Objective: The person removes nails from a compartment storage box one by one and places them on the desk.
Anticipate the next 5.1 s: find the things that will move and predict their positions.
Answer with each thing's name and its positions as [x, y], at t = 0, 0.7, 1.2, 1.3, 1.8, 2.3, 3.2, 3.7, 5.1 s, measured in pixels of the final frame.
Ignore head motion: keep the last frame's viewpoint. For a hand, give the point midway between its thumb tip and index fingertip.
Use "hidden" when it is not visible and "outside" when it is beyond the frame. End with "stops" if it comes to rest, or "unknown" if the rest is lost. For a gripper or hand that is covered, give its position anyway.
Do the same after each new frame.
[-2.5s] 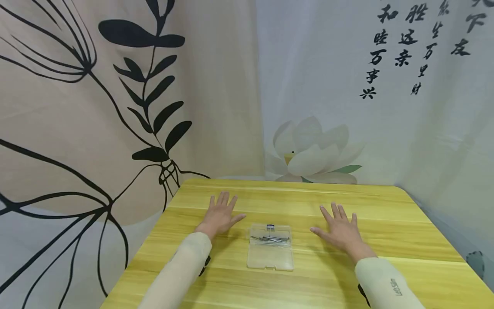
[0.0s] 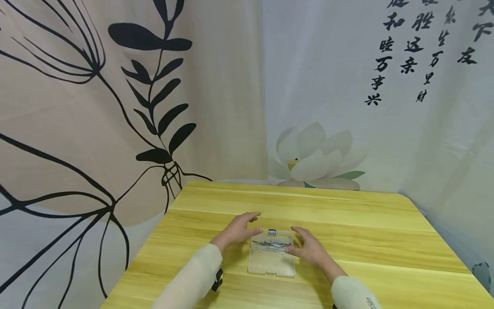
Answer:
left hand: [257, 220] [261, 226] [262, 229] [262, 230] [263, 234] [263, 236] [263, 240] [263, 242] [259, 237]

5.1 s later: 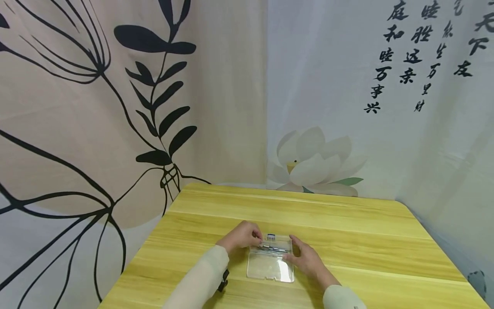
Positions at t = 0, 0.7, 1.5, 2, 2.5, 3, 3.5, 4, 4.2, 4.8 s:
thin silver nail: [267, 242] [248, 232] [231, 237] stops
left hand: [257, 242] [237, 232] [220, 235] [223, 231] [231, 225] [246, 224] [258, 231] [265, 236] [267, 238] [270, 242]

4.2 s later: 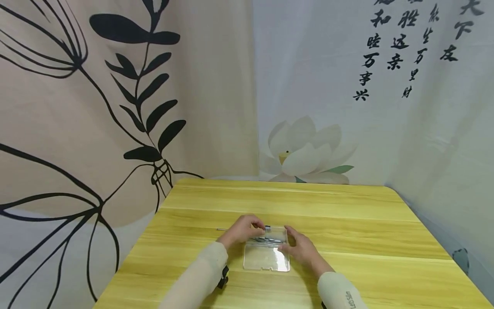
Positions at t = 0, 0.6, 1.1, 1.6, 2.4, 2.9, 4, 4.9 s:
thin silver nail: hidden hidden hidden hidden hidden [273, 241] [258, 223] [228, 226]
left hand: [260, 230] [263, 234] [265, 238] [264, 239] [263, 241] [264, 242] [248, 221] [217, 224]

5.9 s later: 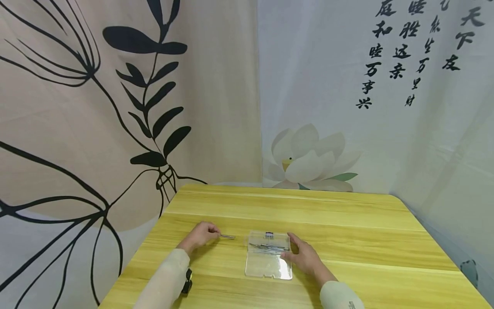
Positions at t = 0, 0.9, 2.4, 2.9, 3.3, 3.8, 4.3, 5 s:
left hand: [216, 235] [216, 233] [257, 233] [262, 238] [264, 241] [266, 245] stops

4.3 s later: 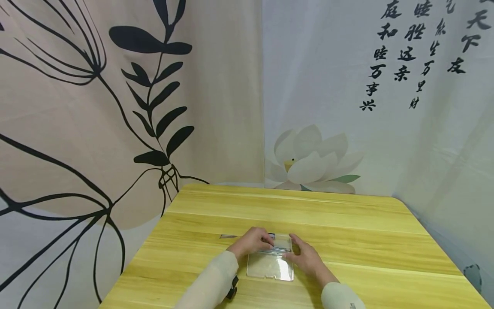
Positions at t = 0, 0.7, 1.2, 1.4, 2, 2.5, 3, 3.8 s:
thin silver nail: hidden hidden hidden hidden [277, 246] [275, 235] [266, 231] [247, 226]
left hand: [269, 247] [269, 248] [268, 249] [267, 249] [267, 245] [263, 237] [254, 230] [238, 225]

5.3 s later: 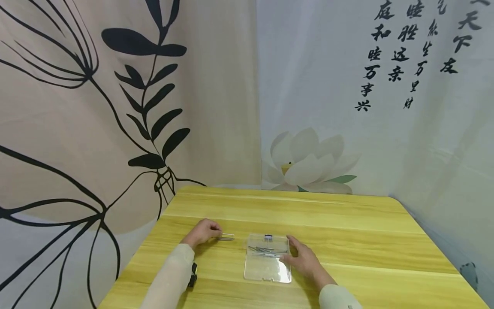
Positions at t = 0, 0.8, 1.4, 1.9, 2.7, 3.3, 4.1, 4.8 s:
left hand: [217, 233] [217, 232] [232, 225] [244, 227] [256, 236] [262, 243] [267, 247] [268, 249]

